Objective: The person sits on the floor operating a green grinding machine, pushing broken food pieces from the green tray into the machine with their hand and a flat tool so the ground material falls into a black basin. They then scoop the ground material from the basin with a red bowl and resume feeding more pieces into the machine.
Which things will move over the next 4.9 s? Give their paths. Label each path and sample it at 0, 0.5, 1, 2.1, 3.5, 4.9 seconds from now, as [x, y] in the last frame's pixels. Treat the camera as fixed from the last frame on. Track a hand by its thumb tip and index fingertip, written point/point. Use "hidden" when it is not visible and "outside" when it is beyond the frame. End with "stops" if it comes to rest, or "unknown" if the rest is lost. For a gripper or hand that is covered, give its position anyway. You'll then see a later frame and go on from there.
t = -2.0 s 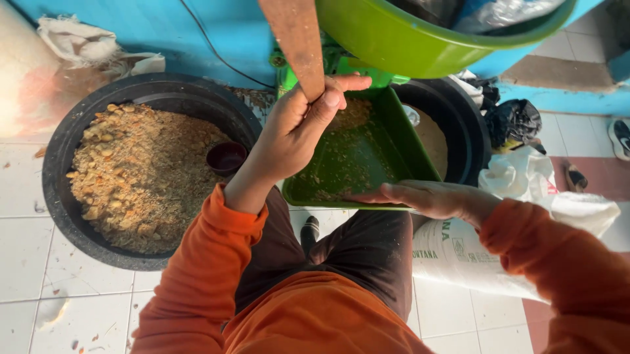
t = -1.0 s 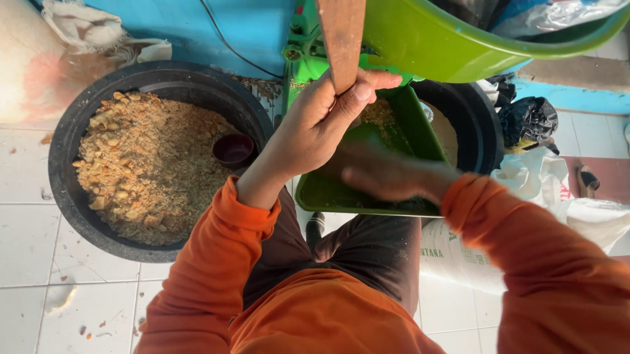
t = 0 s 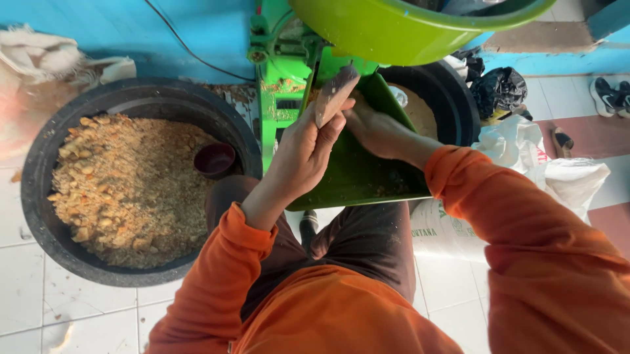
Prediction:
flat wooden stick: [334, 96] [318, 84] [347, 100] [430, 149] [415, 165] [407, 166]
left hand: [341, 118]/[344, 81] [334, 107]/[336, 81] [342, 119]/[344, 105] [390, 151]/[387, 140] [352, 167]/[340, 155] [350, 162]/[325, 178]
right hand: [343, 116]/[339, 98] [347, 143]/[353, 112] [345, 115]/[339, 106] [425, 180]/[450, 151] [441, 179]/[467, 178] [437, 194]/[466, 189]

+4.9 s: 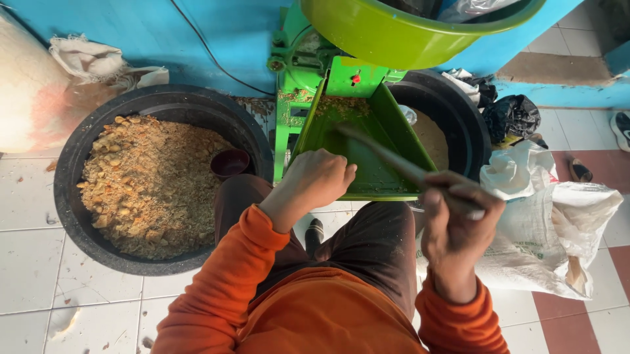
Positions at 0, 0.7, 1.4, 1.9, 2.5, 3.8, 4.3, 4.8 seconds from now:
flat wooden stick: [406, 169] [382, 141] [420, 159] [388, 134] [373, 133] [380, 145] [410, 157] [381, 131]
right hand: [433, 196]/[460, 193] [395, 162]/[417, 156] [446, 179]/[469, 177] [395, 157]/[414, 155] [383, 162]/[403, 157] [400, 173]/[420, 169] [432, 181]/[455, 179] [389, 156]/[406, 153]

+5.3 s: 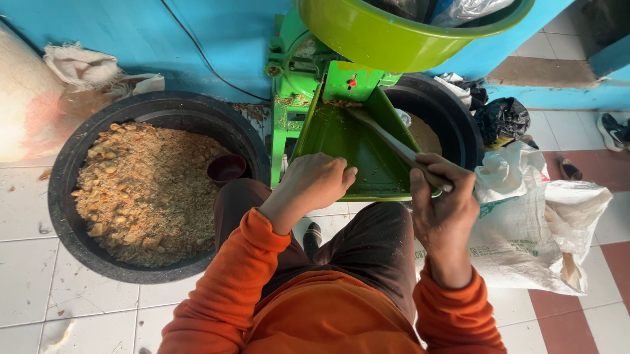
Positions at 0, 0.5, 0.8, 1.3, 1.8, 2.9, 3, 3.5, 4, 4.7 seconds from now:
flat wooden stick: [398, 147] [380, 135] [409, 155] [394, 149] [398, 152] [389, 143] [379, 146] [406, 154] [373, 131] [367, 132]
right hand: [417, 172]/[437, 170] [392, 161]/[409, 157] [432, 179]/[451, 176] [418, 176]/[435, 173] [422, 178]/[440, 175] [410, 171]/[426, 170] [403, 175]/[420, 171] [433, 182]/[450, 179] [382, 160]/[393, 153] [374, 161]/[384, 154]

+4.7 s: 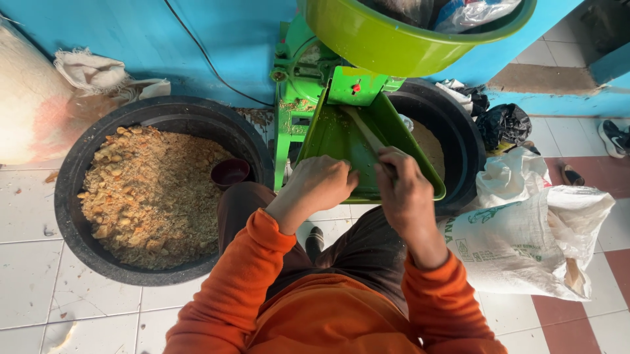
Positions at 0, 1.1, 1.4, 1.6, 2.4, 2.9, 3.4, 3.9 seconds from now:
flat wooden stick: [370, 138] [373, 147] [373, 144] [368, 136] [392, 151] [388, 145] [415, 163] [470, 167]
left hand: [357, 175]/[339, 184] [359, 176]/[339, 184] [358, 175]/[339, 181] [355, 175]/[336, 183] [344, 173]/[326, 185] [342, 168]/[328, 178] [330, 149]/[324, 147] [335, 166]/[329, 163]
right hand: [377, 166]/[387, 159] [387, 174]/[395, 169] [380, 171]/[386, 165] [375, 168]/[379, 161] [416, 177]/[423, 171] [423, 170]/[429, 161] [470, 188]/[482, 187] [565, 243]/[565, 245]

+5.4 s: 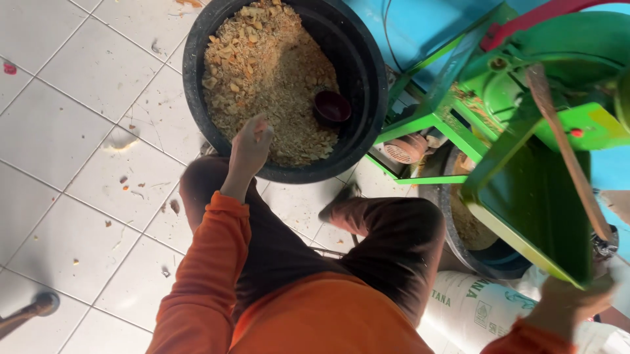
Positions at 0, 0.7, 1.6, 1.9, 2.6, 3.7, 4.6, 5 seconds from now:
small dark red bowl: [332, 106] [330, 109] [309, 58] [302, 78] [301, 57] [325, 113] [304, 104] [313, 117]
left hand: [271, 126]/[262, 113] [290, 100]/[278, 89] [300, 114]/[291, 106] [303, 117]/[295, 108] [306, 122]/[297, 114] [311, 127]/[301, 115] [311, 129]/[301, 117] [310, 131]/[302, 122]
right hand: [610, 261]/[596, 246] [338, 108]/[341, 122] [304, 70]/[305, 41] [293, 99]/[294, 67] [294, 69]/[297, 38] [317, 127]/[326, 100] [306, 119]/[307, 93] [314, 121]/[325, 105]

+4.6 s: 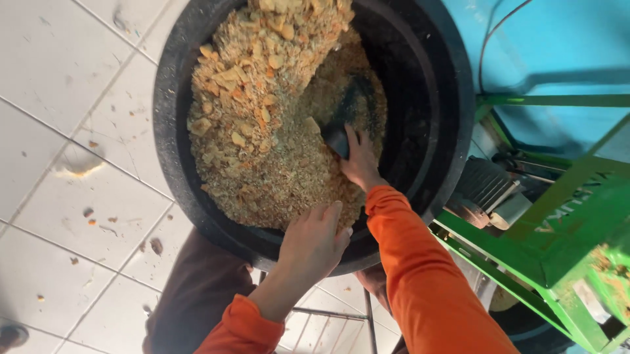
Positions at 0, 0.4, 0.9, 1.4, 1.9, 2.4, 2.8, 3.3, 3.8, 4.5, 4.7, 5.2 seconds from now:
small dark red bowl: [340, 139] [349, 167] [368, 159] [356, 159] [330, 100] [359, 177] [354, 190] [361, 187] [374, 212] [380, 233] [384, 233] [386, 243]
left hand: [348, 234]/[336, 205] [346, 233]/[335, 209] [345, 239]/[333, 225] [350, 238]/[338, 218] [347, 242]/[335, 220] [340, 227]/[331, 215] [346, 208]/[332, 180] [414, 249]/[406, 180] [324, 220]/[312, 157] [441, 219]/[434, 211] [496, 232]/[482, 204] [93, 292]/[53, 267]
right hand: [339, 157]/[347, 121] [350, 173]/[369, 147] [360, 180]/[370, 143] [364, 155]/[387, 132] [338, 123]/[326, 84] [366, 176]/[359, 148] [373, 187]/[368, 162] [400, 192]/[371, 168] [441, 216]/[399, 185] [447, 232]/[408, 204] [456, 235]/[411, 206] [463, 252]/[419, 223]

